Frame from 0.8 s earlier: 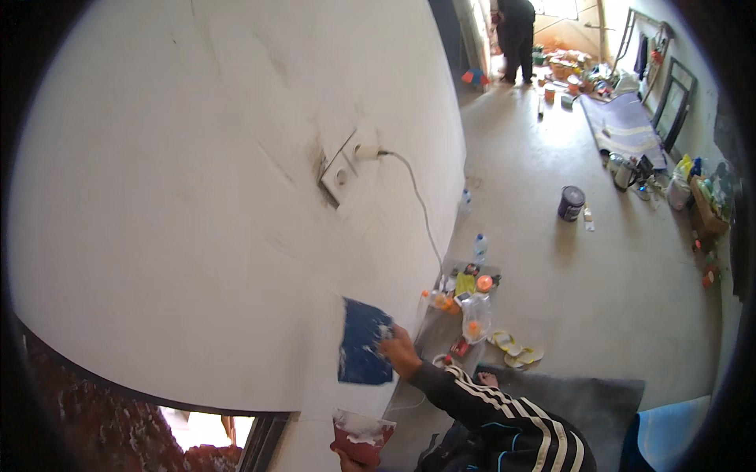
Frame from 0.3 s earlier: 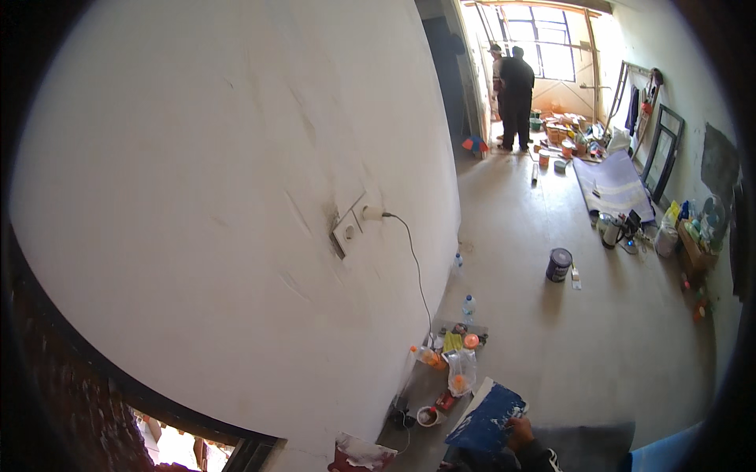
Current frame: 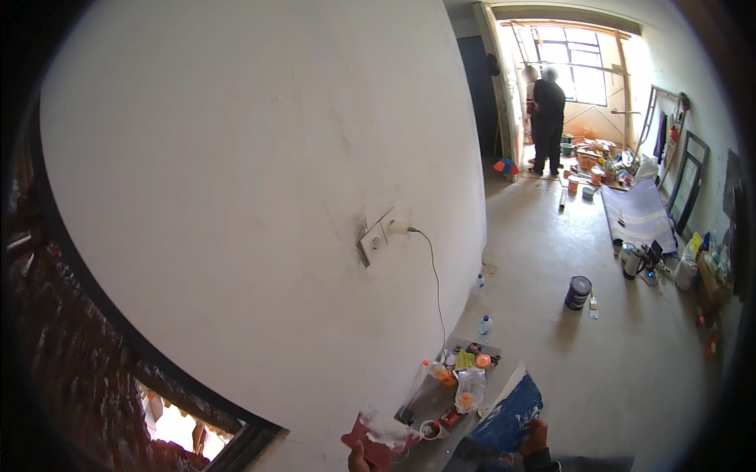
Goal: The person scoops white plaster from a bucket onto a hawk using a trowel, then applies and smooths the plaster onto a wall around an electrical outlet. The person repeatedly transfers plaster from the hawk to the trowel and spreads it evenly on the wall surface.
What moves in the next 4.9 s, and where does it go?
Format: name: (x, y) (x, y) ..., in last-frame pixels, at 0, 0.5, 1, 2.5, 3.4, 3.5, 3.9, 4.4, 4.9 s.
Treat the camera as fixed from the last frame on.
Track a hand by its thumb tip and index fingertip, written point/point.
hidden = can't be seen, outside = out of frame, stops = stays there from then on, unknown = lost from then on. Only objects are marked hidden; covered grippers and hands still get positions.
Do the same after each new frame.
blue plastic scraper: (506, 415) (575, 383) (589, 356) (562, 367) (570, 384) (582, 355) (563, 354) (563, 379) (560, 397)
red plastic scraper: (380, 440) (462, 417) (528, 401) (508, 408) (499, 406) (500, 403) (514, 407) stops
left hand: (352, 439)/(371, 439) (443, 431)/(447, 422) (502, 405)/(507, 403) (496, 409)/(504, 407) (481, 407)/(485, 409) (477, 406)/(481, 406) (487, 405)/(495, 406) stops
right hand: (526, 424)/(520, 417) (592, 387)/(587, 374) (607, 352)/(603, 334) (575, 373)/(571, 355) (589, 378)/(578, 365) (598, 354)/(591, 341) (582, 352)/(567, 341) (583, 369)/(566, 363) (584, 381)/(566, 380)

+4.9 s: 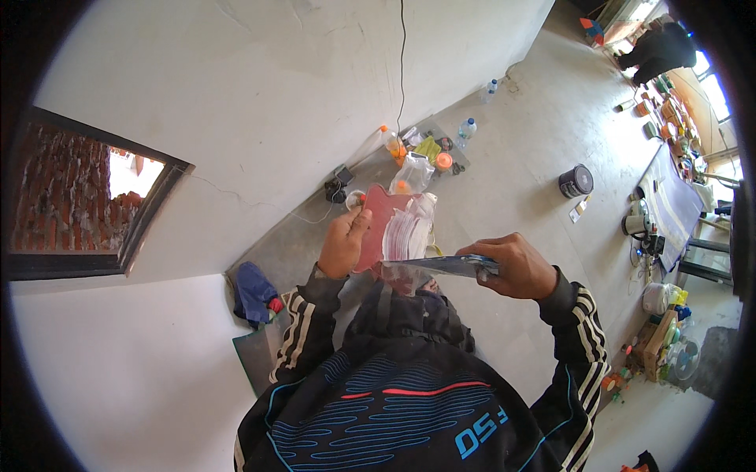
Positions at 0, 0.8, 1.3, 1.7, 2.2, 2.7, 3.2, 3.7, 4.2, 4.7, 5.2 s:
blue plastic scraper: (443, 267) (493, 233) (483, 222) (480, 228) (471, 230) (468, 238) (491, 232) (481, 254) (493, 272) (501, 266) (507, 267)
red plastic scraper: (395, 232) (362, 210) (421, 233) (434, 237) (430, 235) (429, 234) (426, 244) (414, 245) (421, 244) (433, 242) (439, 237)
left hand: (366, 212)/(374, 217) (326, 208)/(336, 201) (400, 246)/(402, 232) (406, 249)/(416, 239) (407, 245)/(418, 235) (406, 246)/(414, 234) (400, 254)/(403, 240) (391, 249)/(393, 236) (397, 248)/(399, 233) (409, 246)/(408, 227) (414, 242)/(413, 223)
right hand: (485, 276)/(465, 253) (511, 243)/(512, 222) (467, 256)/(481, 240) (461, 261)/(474, 250) (457, 264)/(475, 252) (458, 270)/(474, 257) (477, 268)/(494, 247) (486, 280)/(493, 266) (499, 285)/(502, 280) (505, 291)/(513, 276) (510, 296)/(518, 281)

